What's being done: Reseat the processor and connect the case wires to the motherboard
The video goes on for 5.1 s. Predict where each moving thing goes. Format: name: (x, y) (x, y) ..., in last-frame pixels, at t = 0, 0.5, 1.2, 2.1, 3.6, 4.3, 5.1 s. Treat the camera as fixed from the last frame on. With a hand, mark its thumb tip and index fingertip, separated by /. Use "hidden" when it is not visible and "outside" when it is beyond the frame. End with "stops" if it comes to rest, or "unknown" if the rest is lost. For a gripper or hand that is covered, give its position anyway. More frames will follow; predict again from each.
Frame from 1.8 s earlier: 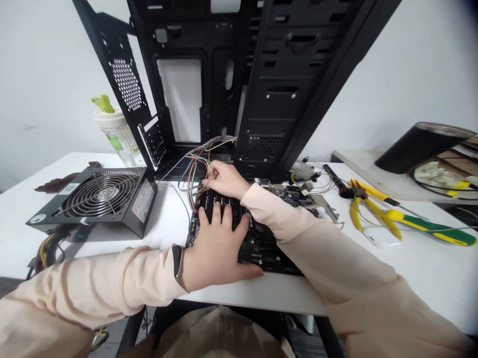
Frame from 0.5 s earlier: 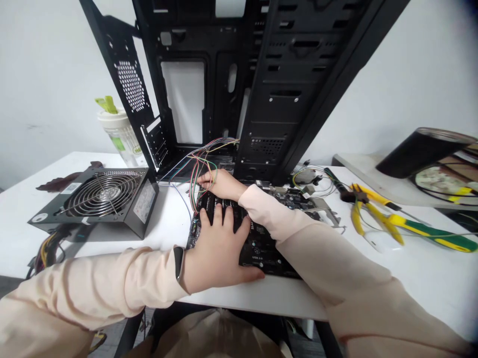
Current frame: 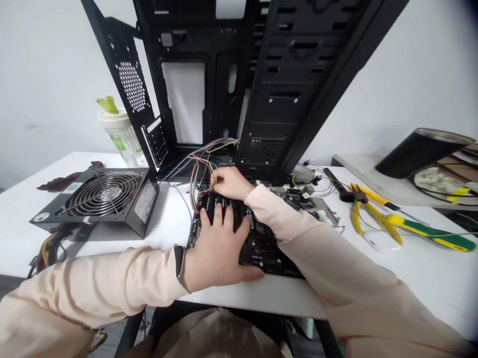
right hand: (217, 186)/(209, 188) (218, 198)/(218, 205) (207, 199)/(208, 210) (203, 194)/(196, 198) (197, 195)/(198, 203) (214, 191)/(219, 200) (197, 200)/(196, 208)

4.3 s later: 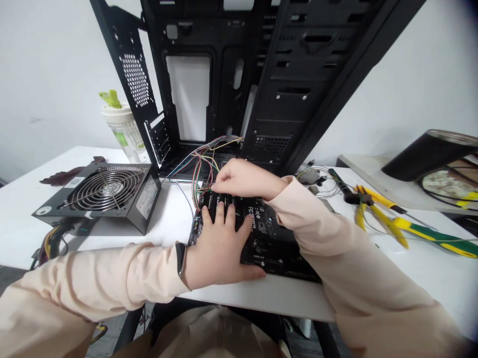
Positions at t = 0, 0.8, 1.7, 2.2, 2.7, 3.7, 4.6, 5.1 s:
left hand: (263, 274)/(249, 216) (262, 271)/(253, 221) (263, 270)/(249, 223) (261, 269)/(252, 228) (261, 267)/(251, 228) (260, 267)/(254, 230) (229, 273)/(221, 276) (196, 237)/(191, 215)
right hand: (216, 189)/(221, 198) (199, 197)/(198, 206) (194, 207)/(202, 215) (192, 210)/(197, 215) (193, 211)/(199, 212) (191, 213)/(199, 212) (193, 210)/(198, 211) (194, 210)/(197, 212)

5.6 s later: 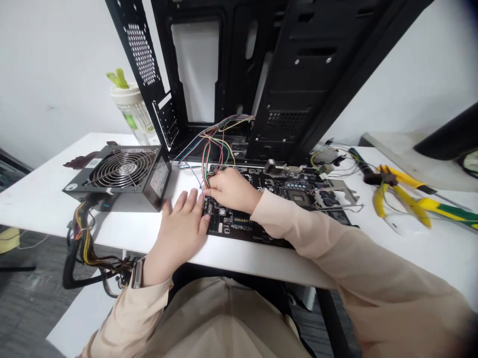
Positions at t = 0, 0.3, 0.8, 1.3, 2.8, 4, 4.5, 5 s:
multicolored case wire bundle: (214, 148) (214, 149) (212, 149) (212, 147) (215, 147) (211, 143) (205, 144) (206, 142)
left hand: (203, 215)/(201, 194) (203, 215)/(201, 195) (203, 214)/(201, 194) (203, 213)/(202, 195) (203, 213)/(202, 207) (207, 207)/(207, 186) (201, 205)/(202, 184) (197, 201)/(205, 185)
right hand: (203, 191)/(209, 195) (205, 192)/(208, 193) (204, 190)/(208, 193) (208, 193)/(207, 194) (209, 182)/(223, 190) (231, 173)/(222, 162) (209, 170)/(203, 175) (208, 171)/(203, 175)

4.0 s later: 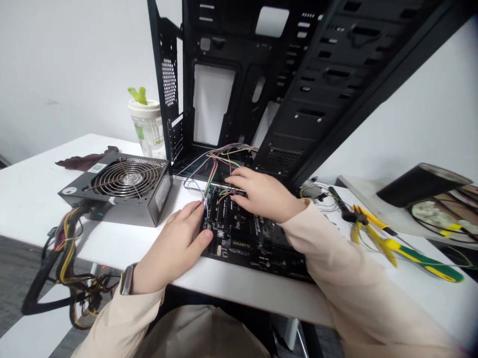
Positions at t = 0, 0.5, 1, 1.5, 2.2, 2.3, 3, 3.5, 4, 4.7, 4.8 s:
left hand: (211, 227)/(210, 205) (207, 225)/(206, 202) (202, 220)/(209, 204) (202, 220)/(208, 205) (202, 220)/(208, 203) (202, 221)/(209, 203) (203, 221)/(207, 204) (195, 219)/(206, 217) (200, 197)/(207, 192) (202, 197)/(204, 185) (201, 197)/(204, 185)
right hand: (233, 194)/(225, 183) (212, 189)/(205, 192) (210, 189)/(203, 193) (224, 183)/(223, 188) (215, 186)/(217, 191) (212, 186)/(213, 191) (215, 178)/(213, 184) (234, 184)/(225, 185) (244, 193)/(230, 185) (238, 201)/(229, 179) (237, 202)/(229, 175)

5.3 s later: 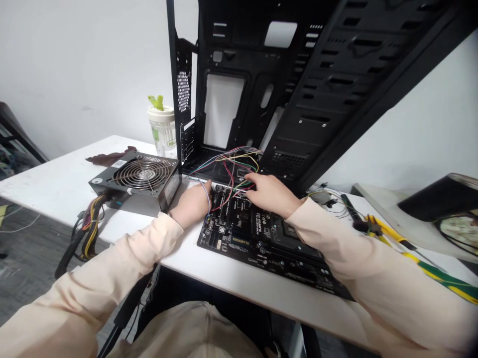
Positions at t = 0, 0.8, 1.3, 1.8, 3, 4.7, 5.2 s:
multicolored case wire bundle: (228, 168) (222, 166) (220, 167) (216, 165) (221, 167) stops
left hand: (207, 196)/(211, 184) (209, 203)/(211, 204) (205, 191)/(205, 196) (201, 190)/(206, 189) (206, 196)/(213, 189) unknown
right hand: (248, 191)/(243, 180) (232, 191)/(225, 171) (225, 196)/(218, 177) (221, 193)/(216, 168) (240, 189)/(237, 181) (223, 180)/(223, 178) (229, 182)/(233, 178)

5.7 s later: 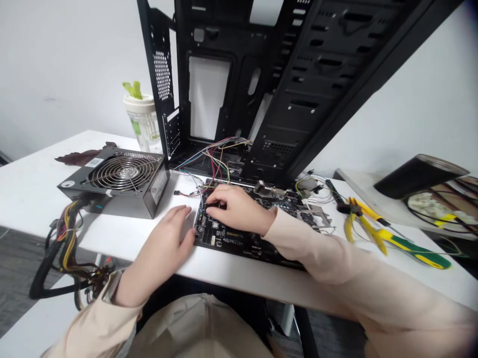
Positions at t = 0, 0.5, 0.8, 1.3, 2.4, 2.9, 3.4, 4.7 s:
left hand: (192, 225)/(193, 207) (194, 235)/(196, 222) (193, 234)/(196, 223) (192, 234)/(195, 220) (212, 246)/(228, 239) (203, 230)/(206, 210) (222, 240)/(221, 218) (251, 253)/(254, 242)
right hand: (208, 207)/(206, 207) (197, 215)/(198, 224) (196, 214)/(198, 223) (194, 210)/(194, 220) (385, 284)/(368, 264) (282, 285)/(289, 249) unknown

